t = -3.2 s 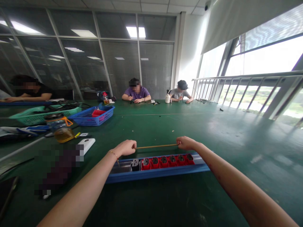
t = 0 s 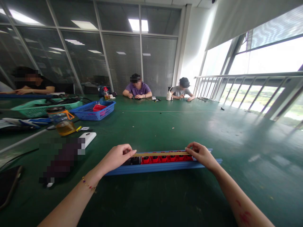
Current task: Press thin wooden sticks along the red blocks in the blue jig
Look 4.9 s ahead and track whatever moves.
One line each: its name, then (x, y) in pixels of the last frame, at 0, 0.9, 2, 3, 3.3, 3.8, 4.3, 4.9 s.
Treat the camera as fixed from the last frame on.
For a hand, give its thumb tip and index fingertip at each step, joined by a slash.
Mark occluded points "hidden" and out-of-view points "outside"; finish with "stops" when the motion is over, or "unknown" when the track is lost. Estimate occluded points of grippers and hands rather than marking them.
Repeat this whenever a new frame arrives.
thin wooden stick: (161, 152) (161, 152) (150, 143) (154, 143) stops
thin wooden stick: (161, 154) (161, 155) (155, 155) (157, 155) (156, 154) (175, 143) (157, 144) (155, 144)
thin wooden stick: (161, 155) (158, 157) (155, 157) stops
left hand: (136, 151)/(132, 156) (135, 151)/(132, 157) (116, 132)/(116, 139) (128, 144)/(127, 144) (125, 145)/(126, 145) (124, 145)/(126, 146) (130, 142)/(128, 145) (128, 146)/(129, 146)
right hand: (187, 149)/(187, 150) (187, 148)/(187, 152) (187, 149)/(186, 150) (192, 151)/(195, 158) (191, 149)/(193, 154) (209, 137)/(207, 143) (182, 143)/(184, 145) (179, 142)/(177, 140)

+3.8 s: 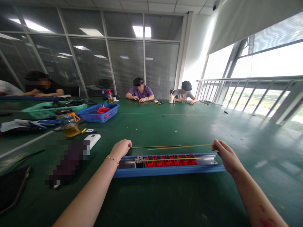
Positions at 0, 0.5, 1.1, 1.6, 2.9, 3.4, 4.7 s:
thin wooden stick: (156, 147) (156, 147) (156, 147) (156, 147) (156, 147) (156, 147) (169, 144)
thin wooden stick: (180, 147) (162, 148) (159, 147) (158, 147) (158, 147) (158, 147) (169, 145)
thin wooden stick: (160, 160) (160, 160) (160, 160) (162, 160) (163, 146) (160, 149) (169, 146)
left hand: (129, 148)/(131, 148) (135, 145)/(133, 148) (133, 148)/(134, 148) (134, 148)/(134, 149) (137, 149)/(133, 149) (135, 149)/(134, 149) (146, 144)/(147, 143)
right hand: (215, 141)/(213, 147) (187, 147)/(189, 149) (183, 146)/(182, 144) (198, 158)/(199, 159) (188, 144)/(188, 145) (182, 147)/(179, 145) (195, 144)/(192, 143)

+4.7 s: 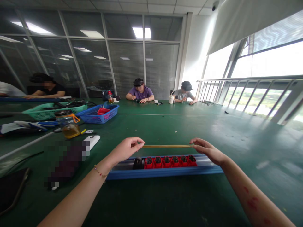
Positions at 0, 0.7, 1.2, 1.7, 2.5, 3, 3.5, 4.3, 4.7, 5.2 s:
thin wooden stick: (167, 146) (165, 157) (164, 157) (162, 157) (153, 139) (160, 144) (160, 148) stops
thin wooden stick: (167, 146) (165, 157) (164, 159) (162, 159) (160, 158) (160, 158) (159, 158) (183, 143) (178, 144) (162, 146)
thin wooden stick: (167, 147) (165, 158) (164, 160) (162, 160) (159, 160) stops
left hand: (144, 145)/(145, 144) (138, 156)/(137, 157) (138, 157)/(138, 160) (135, 156)/(132, 162) (122, 130)/(123, 128) (134, 141)/(135, 143) (134, 148)/(136, 149) (133, 148)/(134, 149) (134, 148)/(134, 149) (138, 149)/(134, 150)
right hand: (193, 145)/(190, 144) (192, 153)/(194, 155) (191, 154)/(190, 156) (191, 154)/(190, 156) (192, 152)/(191, 156) (194, 154)/(195, 158) (192, 154)/(196, 159) (215, 138)/(214, 144) (207, 137)/(208, 144) (187, 146)/(187, 146)

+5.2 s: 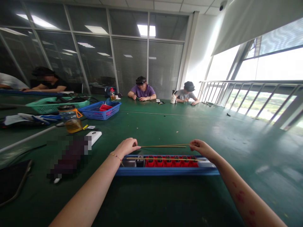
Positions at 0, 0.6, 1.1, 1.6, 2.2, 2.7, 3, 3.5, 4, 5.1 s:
thin wooden stick: (161, 147) (161, 147) (161, 147) (161, 147) (161, 147) (161, 147) (161, 148) (160, 146) (170, 141) (171, 153)
thin wooden stick: (165, 146) (163, 148) (163, 148) (163, 148) (163, 148) (161, 148) (161, 148) (160, 146) (170, 142) (171, 154)
thin wooden stick: (162, 159) (162, 159) (164, 159) (177, 148) (165, 148) (161, 148) (161, 148) (160, 146) (170, 143) (171, 155)
left hand: (140, 147)/(137, 147) (137, 147)/(137, 147) (138, 147)/(137, 148) (138, 147)/(137, 148) (140, 144)/(136, 149) (138, 148)/(136, 148) (138, 148)/(138, 148) (137, 148)/(137, 149) (148, 140)/(145, 144) (144, 150)/(144, 151)
right hand: (190, 146)/(190, 147) (189, 144)/(189, 145) (197, 156)/(201, 163) (210, 142)/(210, 148) (190, 148)/(192, 149) (186, 148)/(185, 147) (186, 149)/(181, 147) (184, 145)/(184, 147) (195, 145)/(192, 142) (201, 152)/(199, 152)

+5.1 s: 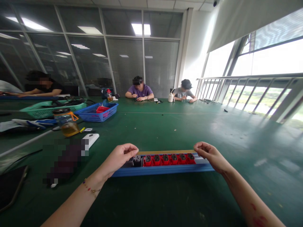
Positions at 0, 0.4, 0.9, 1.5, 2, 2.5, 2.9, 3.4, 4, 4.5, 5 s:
thin wooden stick: (166, 151) (164, 153) (164, 154) (164, 154) (164, 154) (162, 154) (158, 147) (151, 137) (159, 144) stops
thin wooden stick: (166, 153) (164, 153) (164, 155) (164, 155) (163, 156) (162, 156) (160, 156) (160, 156) (159, 155) (169, 152) (176, 147)
thin wooden stick: (166, 153) (164, 154) (164, 155) (163, 155) (163, 158) (162, 158) (158, 158) stops
left hand: (138, 150)/(139, 151) (137, 151)/(136, 152) (137, 152)/(137, 154) (137, 154)/(136, 156) (137, 154)/(137, 157) (135, 154)/(132, 159) (126, 140)/(125, 145) (125, 125)/(125, 130) (135, 144)/(134, 144) (131, 146)/(132, 147) (130, 146)/(132, 147)
right hand: (196, 149)/(194, 148) (192, 149)/(194, 152) (192, 149)/(193, 153) (191, 150)/(195, 153) (190, 151)/(191, 153) (190, 149)/(191, 154) (192, 150)/(191, 153) (194, 150)/(196, 156) (193, 153)/(197, 160) (204, 143)/(206, 151) (204, 141)/(206, 148)

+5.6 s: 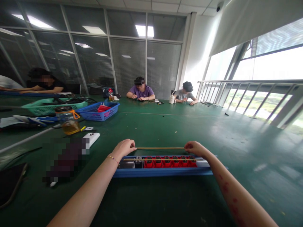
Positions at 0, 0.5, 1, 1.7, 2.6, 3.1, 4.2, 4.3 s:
thin wooden stick: (160, 148) (160, 148) (160, 148) (160, 148) (157, 148) (159, 148) (172, 146) (169, 149)
thin wooden stick: (161, 149) (161, 149) (161, 149) (161, 149) (157, 149) (159, 148) (172, 147) (169, 150)
thin wooden stick: (160, 160) (160, 160) (159, 160) (174, 149) (158, 149) (159, 149) (170, 148) (168, 150)
left hand: (136, 148)/(134, 148) (135, 148)/(135, 148) (136, 148)/(135, 149) (135, 148)/(134, 149) (136, 149)/(134, 149) (135, 149)/(138, 148) (144, 141)/(141, 148) (144, 145)/(143, 149)
right hand: (186, 151)/(185, 149) (189, 145)/(188, 146) (193, 160)/(188, 160) (207, 144)/(206, 145) (180, 148)/(178, 149) (184, 148)/(179, 147) (195, 152)/(193, 151) (196, 152)/(194, 153)

